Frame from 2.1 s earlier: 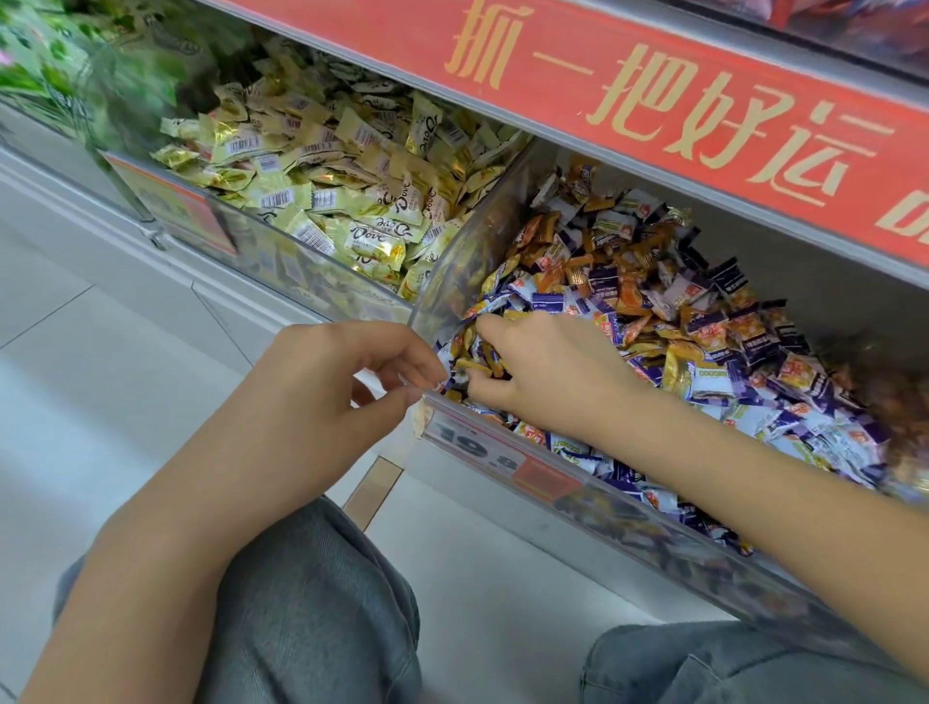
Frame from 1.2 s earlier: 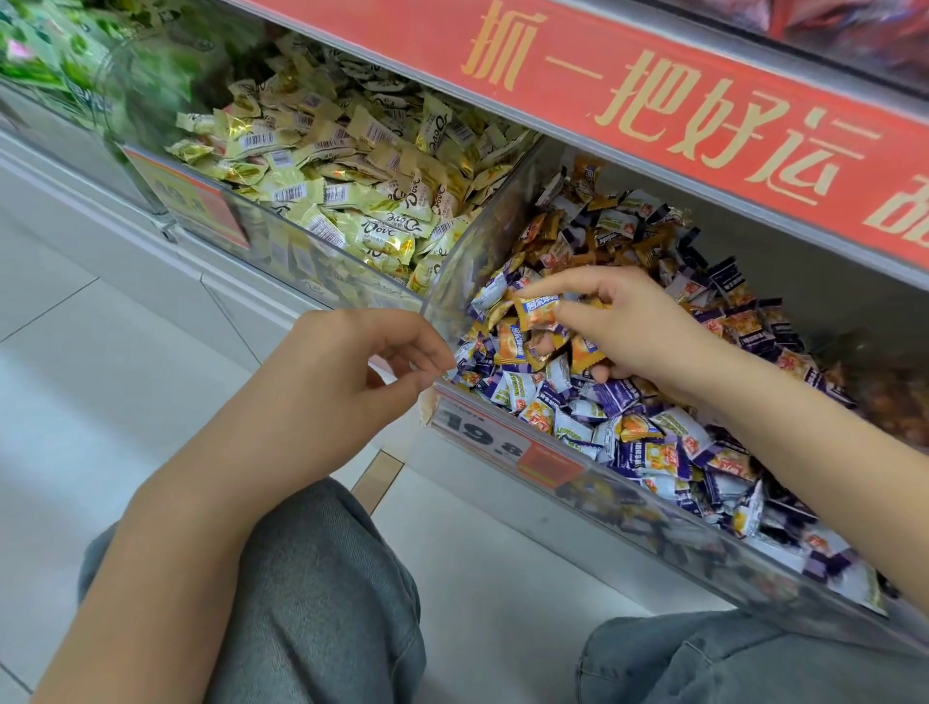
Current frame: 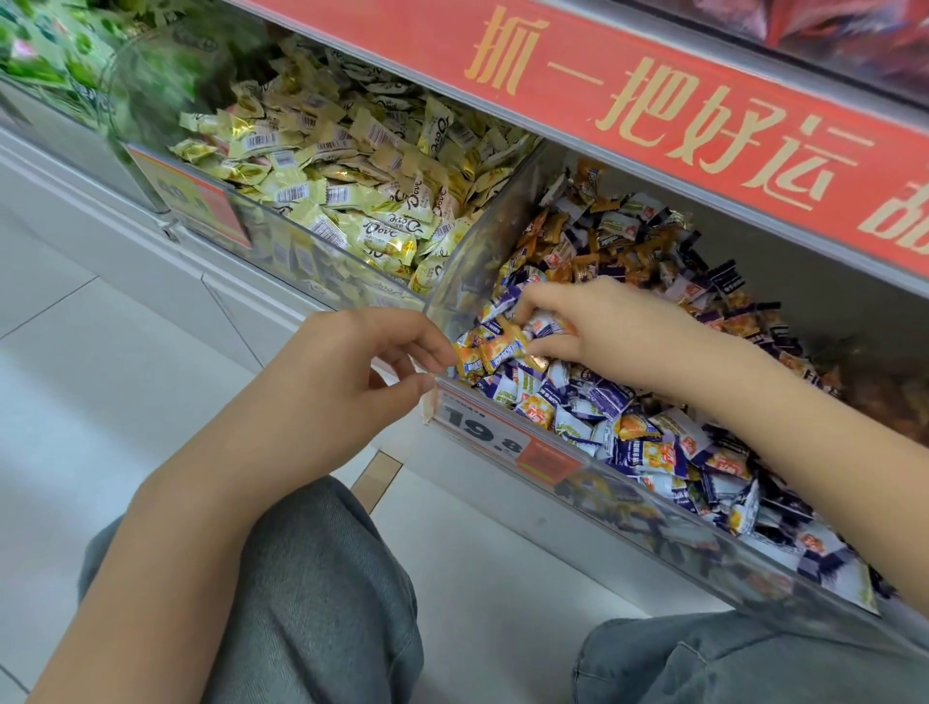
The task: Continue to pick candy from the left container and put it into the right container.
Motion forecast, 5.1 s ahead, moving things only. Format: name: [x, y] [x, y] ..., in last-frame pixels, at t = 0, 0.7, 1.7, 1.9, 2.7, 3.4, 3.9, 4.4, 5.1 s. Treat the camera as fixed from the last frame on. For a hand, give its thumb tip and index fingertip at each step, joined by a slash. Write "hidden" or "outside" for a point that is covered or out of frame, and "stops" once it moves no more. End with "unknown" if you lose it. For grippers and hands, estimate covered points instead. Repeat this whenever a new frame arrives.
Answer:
handful of gold-wrapped candies: [543, 327] [507, 348] [475, 343] [499, 336] outside hidden hidden hidden hidden
left hand: [438, 375]/[469, 365] [437, 373]/[471, 366] [432, 368]/[468, 364] [434, 367]/[464, 363] [591, 469]/[581, 457] [579, 479]/[572, 451] [484, 432]/[522, 416] [440, 397]/[482, 395] [444, 369]/[482, 369]
right hand: [522, 340]/[518, 310] [498, 364]/[525, 313] [438, 372]/[503, 351] [464, 348]/[476, 332] outside outside outside [532, 408]/[506, 415] [495, 405]/[437, 352]

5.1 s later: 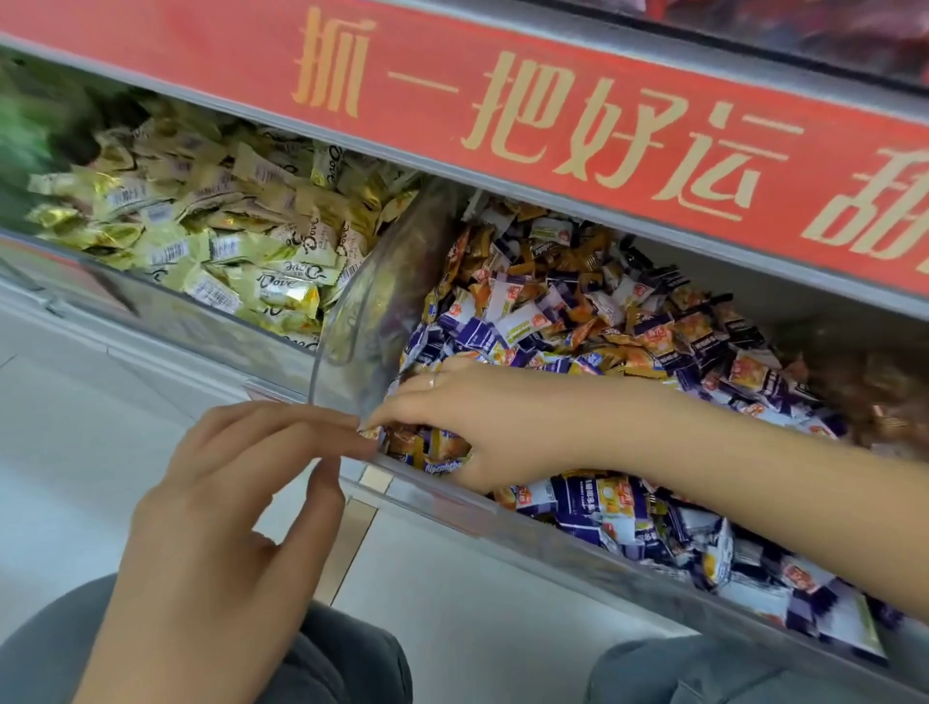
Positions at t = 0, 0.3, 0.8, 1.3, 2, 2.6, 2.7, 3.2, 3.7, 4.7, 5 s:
handful of gold-wrapped candies: hidden hidden [403, 388] [440, 363] [496, 324] [509, 369] [495, 369] [516, 340] outside hidden hidden
left hand: [338, 461]/[389, 450] [344, 462]/[393, 449] [337, 457]/[383, 449] [340, 459]/[385, 443] [393, 425]/[413, 401] [493, 391]/[491, 351] [505, 392]/[479, 345] [536, 389]/[467, 369] [509, 416]/[491, 450] [402, 458]/[416, 475] [374, 478]/[408, 419]
right hand: [437, 464]/[364, 412] [401, 451]/[361, 414] [415, 382]/[389, 370] [436, 423]/[384, 432] [479, 323]/[485, 327] [470, 294]/[447, 315] [463, 286]/[441, 301] [493, 289]/[491, 310] outside [554, 481]/[501, 420] [501, 443]/[458, 430]

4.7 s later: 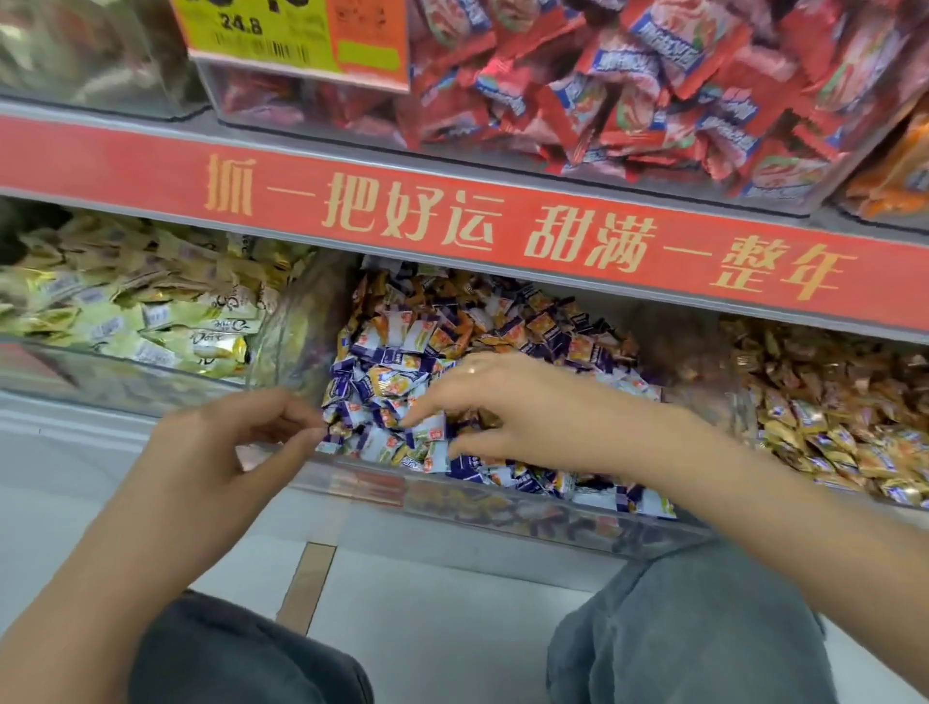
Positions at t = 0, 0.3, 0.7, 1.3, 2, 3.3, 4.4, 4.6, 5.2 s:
handful of gold-wrapped candies: hidden hidden hidden hidden hidden [465, 327] [444, 328] [440, 328] [418, 328]
left hand: [320, 442]/[330, 449] [296, 451]/[315, 407] [301, 452]/[310, 431] [306, 439]/[310, 431] [306, 442]/[316, 429] [312, 441]/[321, 436] [310, 447]/[320, 435] [308, 448]/[321, 434] [311, 431]/[321, 432]
right hand: [438, 442]/[395, 407] [413, 436]/[379, 433] [391, 356]/[362, 336] [412, 399]/[395, 417] [383, 454]/[387, 422] [470, 326]/[447, 344] [411, 383]/[401, 373] [384, 347]/[385, 341] [398, 319]/[404, 328]

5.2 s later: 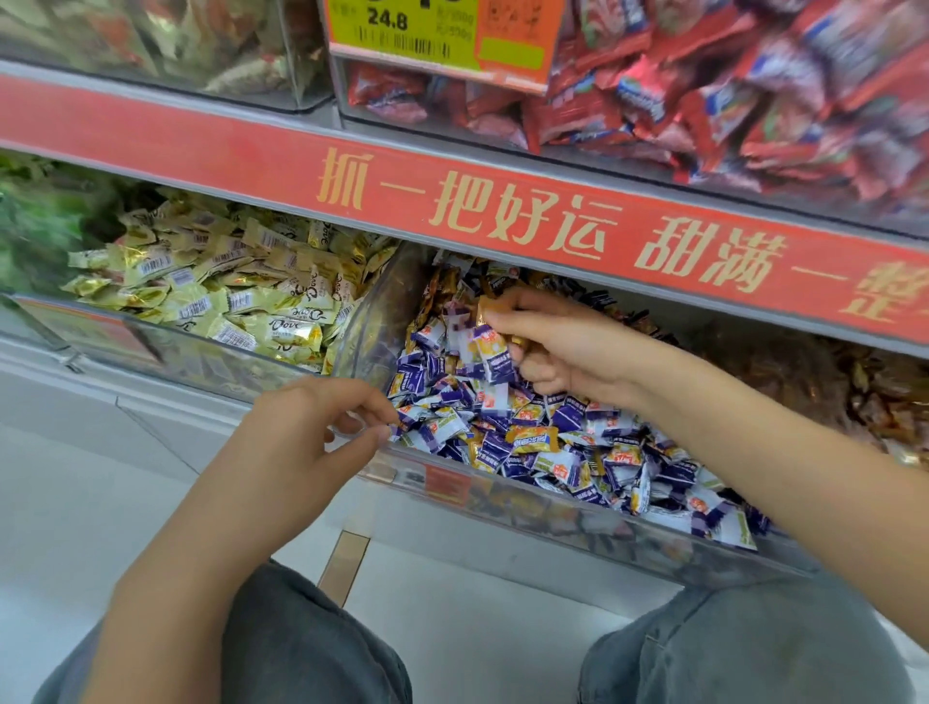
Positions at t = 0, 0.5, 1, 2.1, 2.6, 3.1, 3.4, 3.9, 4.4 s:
handful of gold-wrapped candies: [496, 331] [595, 366] hidden hidden hidden hidden hidden hidden hidden
handful of purple and white candies: hidden hidden hidden hidden hidden [471, 461] [484, 363] [485, 359] [504, 371]
left hand: [389, 426]/[401, 429] [387, 420]/[395, 438] [459, 495]/[450, 476] [419, 465]/[430, 453] [419, 459]/[434, 447] [410, 446]/[423, 446] [453, 439]/[459, 385] [447, 344]/[454, 332] [431, 356]/[456, 326]
right hand: [478, 321]/[481, 330] [570, 341]/[552, 332] [871, 405]/[887, 397] [482, 396]/[459, 382] unknown

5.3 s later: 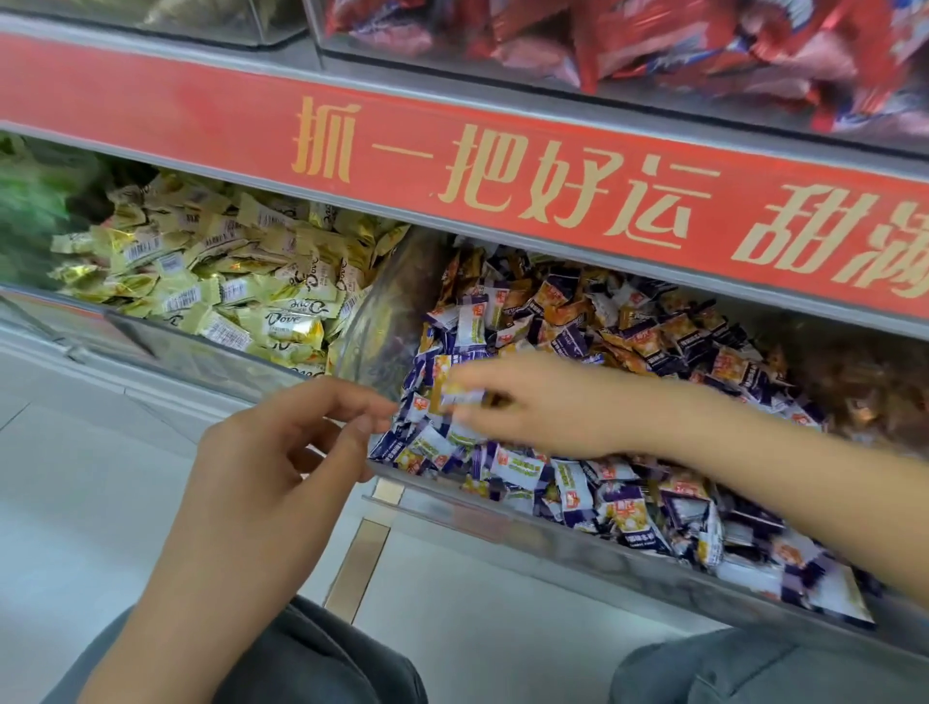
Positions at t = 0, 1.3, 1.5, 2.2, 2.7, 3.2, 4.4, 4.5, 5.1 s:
handful of gold-wrapped candies: [456, 392] outside outside hidden hidden hidden hidden hidden hidden
gold-wrapped candy: hidden hidden hidden [795, 441] outside hidden hidden hidden hidden
left hand: [379, 416]/[404, 408] [483, 436]/[483, 405] [481, 414]/[486, 415] [619, 451]/[591, 392] [461, 467]/[470, 478] [451, 451]/[474, 458] [515, 447]/[548, 390] [529, 438]/[541, 404] [591, 326]/[616, 403]
right hand: [445, 419]/[473, 430] outside outside [799, 421]/[812, 431] outside [597, 488]/[558, 461] [574, 500]/[579, 450] [576, 499]/[581, 455] [562, 433]/[568, 411]

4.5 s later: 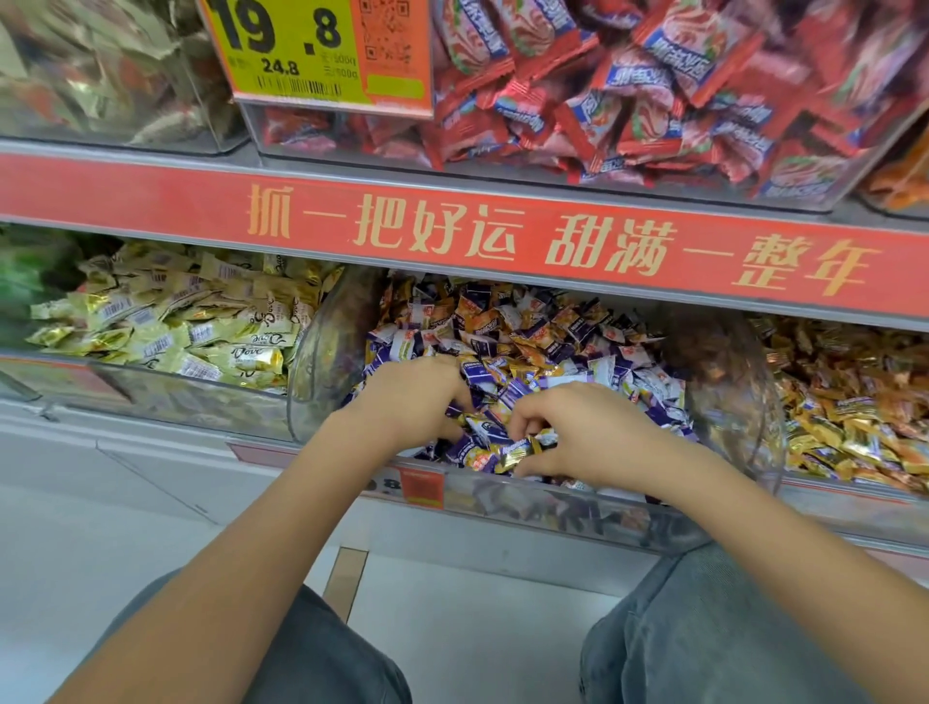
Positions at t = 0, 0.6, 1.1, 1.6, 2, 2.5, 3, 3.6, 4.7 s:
few gold-wrapped candies: hidden [481, 386] [700, 386] hidden hidden hidden hidden hidden hidden
left hand: [466, 427]/[475, 399] [485, 323]/[518, 381] [510, 404]/[503, 421] [533, 505]/[492, 481] [531, 517]/[469, 496] [451, 413]/[430, 469] [346, 405]/[364, 409] [350, 398]/[365, 405] [338, 408]/[349, 415]
right hand: [502, 464]/[505, 431] [475, 406]/[472, 385] [667, 391]/[688, 372] [727, 417]/[715, 377] [726, 356]/[722, 352] [454, 387]/[427, 325] [507, 463]/[446, 438] [424, 447]/[398, 435] [361, 325]/[363, 337]

